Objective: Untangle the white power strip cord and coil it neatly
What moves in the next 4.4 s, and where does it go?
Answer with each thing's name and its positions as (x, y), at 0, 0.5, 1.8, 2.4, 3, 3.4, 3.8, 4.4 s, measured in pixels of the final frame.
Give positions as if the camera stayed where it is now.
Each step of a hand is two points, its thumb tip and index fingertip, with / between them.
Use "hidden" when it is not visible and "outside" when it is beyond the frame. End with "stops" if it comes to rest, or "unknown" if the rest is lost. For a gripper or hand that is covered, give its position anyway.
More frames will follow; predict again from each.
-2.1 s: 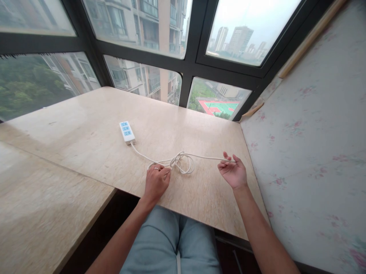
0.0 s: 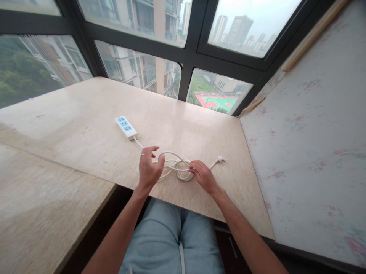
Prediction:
white power strip with cord: (126, 127) (129, 127) (130, 128) (134, 131) (134, 133) (134, 133) (132, 133) (131, 133)
left hand: (165, 155)/(162, 149) (175, 155)/(177, 156) (184, 166)/(184, 169) (177, 164)/(179, 166) (161, 147)/(161, 147) (84, 129)/(79, 124) (85, 153)/(84, 152) (104, 161)/(88, 156)
right hand: (191, 169)/(189, 168) (193, 170)/(191, 169) (192, 172)/(190, 170) (199, 169)/(195, 168) (202, 168)/(198, 166) (204, 165)/(203, 163) (202, 167)/(202, 164) (202, 168)/(201, 164)

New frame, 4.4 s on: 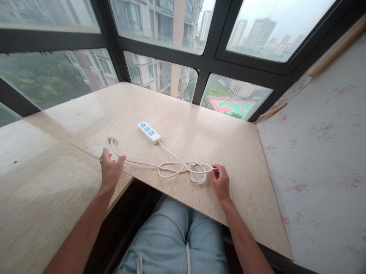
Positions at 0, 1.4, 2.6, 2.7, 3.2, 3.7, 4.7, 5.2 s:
white power strip with cord: (149, 132) (150, 134) (150, 134) (149, 134) (151, 134) (150, 132) (143, 130) (137, 129)
left hand: (126, 155)/(113, 149) (166, 160)/(166, 158) (166, 158)/(165, 157) (166, 157)/(165, 156) (167, 160)/(165, 161) (173, 179)/(173, 178) (162, 148)/(163, 149) (147, 142)/(148, 142)
right hand: (213, 170)/(212, 167) (196, 177)/(193, 178) (173, 169)/(174, 169) (180, 170)/(181, 170) (238, 194)/(235, 192) (247, 169)/(243, 167) (212, 150)/(208, 150) (216, 147)/(213, 147)

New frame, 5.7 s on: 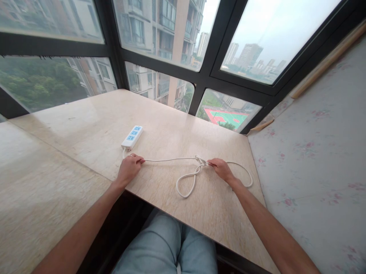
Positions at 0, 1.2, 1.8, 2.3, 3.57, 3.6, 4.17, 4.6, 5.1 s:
white power strip with cord: (132, 137) (133, 132) (133, 131) (135, 129) (138, 128) (139, 128) (141, 126) (135, 130) (132, 132)
left hand: (144, 159)/(145, 161) (185, 165)/(191, 160) (186, 162)/(189, 161) (187, 164)/(189, 163) (197, 167)/(201, 163) (199, 165)/(202, 162) (202, 177)/(207, 176) (200, 194)/(205, 190) (200, 208)/(205, 194)
right hand: (210, 163)/(207, 163) (230, 198)/(225, 201) (232, 194)/(234, 191) (226, 189)/(226, 180) (215, 182)/(210, 177) (214, 181)/(209, 177) (226, 187)/(214, 182) (227, 181)/(223, 178) (222, 192)/(219, 183)

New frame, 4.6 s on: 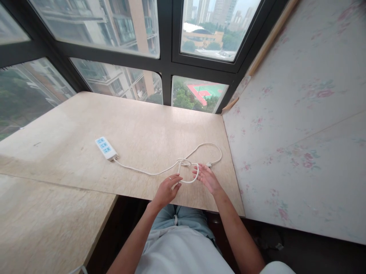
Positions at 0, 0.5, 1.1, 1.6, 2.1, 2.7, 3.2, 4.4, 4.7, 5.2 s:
white power strip with cord: (106, 148) (104, 149) (103, 149) (103, 151) (104, 150) (105, 149) (105, 149) (103, 150) (99, 152) (97, 152)
left hand: (179, 184)/(183, 179) (181, 193)/(184, 182) (176, 181)/(180, 180) (180, 181)/(182, 178) (172, 172)/(172, 170) (169, 175)/(172, 170) (168, 180)/(172, 174) (170, 158)/(172, 160) (158, 150)/(162, 150) (156, 176)/(159, 172)
right hand: (199, 167)/(198, 164) (198, 175)/(196, 168) (187, 179)/(185, 175) (179, 189)/(177, 180) (194, 193)/(196, 194) (191, 179)/(194, 180) (185, 176)/(187, 176) (194, 178)/(194, 170) (205, 154)/(206, 153) (204, 171)/(200, 174)

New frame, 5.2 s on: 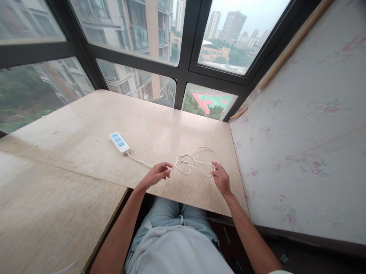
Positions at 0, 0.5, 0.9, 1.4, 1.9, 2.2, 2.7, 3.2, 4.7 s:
white power strip with cord: (120, 143) (120, 143) (119, 143) (116, 140) (115, 137) (114, 138) (118, 137) stops
left hand: (171, 171)/(172, 168) (177, 192)/(176, 190) (169, 177)/(169, 174) (149, 170)/(146, 171) (145, 163)/(143, 164) (170, 166)/(169, 162) (179, 166)/(181, 163) (180, 165)/(182, 164) (186, 164)/(187, 163)
right hand: (213, 172)/(210, 174) (217, 173)/(212, 171) (198, 163)/(192, 156) (209, 159)/(208, 159) (227, 173)/(223, 169) (226, 175)/(225, 175) (234, 162)/(233, 159) (231, 156)/(225, 154) (216, 168)/(211, 168)

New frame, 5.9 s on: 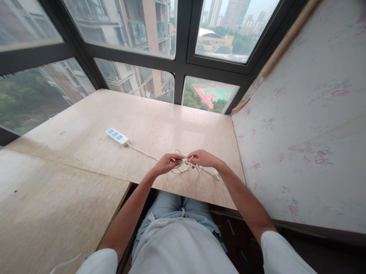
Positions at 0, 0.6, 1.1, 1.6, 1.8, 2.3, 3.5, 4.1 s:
left hand: (181, 162)/(185, 160) (158, 152)/(156, 150) (175, 157)/(176, 146) (147, 144)/(147, 147) (131, 148)/(131, 149) (119, 158)/(120, 158) (127, 165)/(124, 162) (112, 163)/(108, 162)
right hand: (190, 161)/(186, 163) (187, 174)/(189, 154) (183, 169)/(184, 159) (192, 165)/(195, 156) (195, 163)/(196, 159) (192, 170)/(192, 162) (196, 155)/(198, 158) (225, 142)/(227, 145)

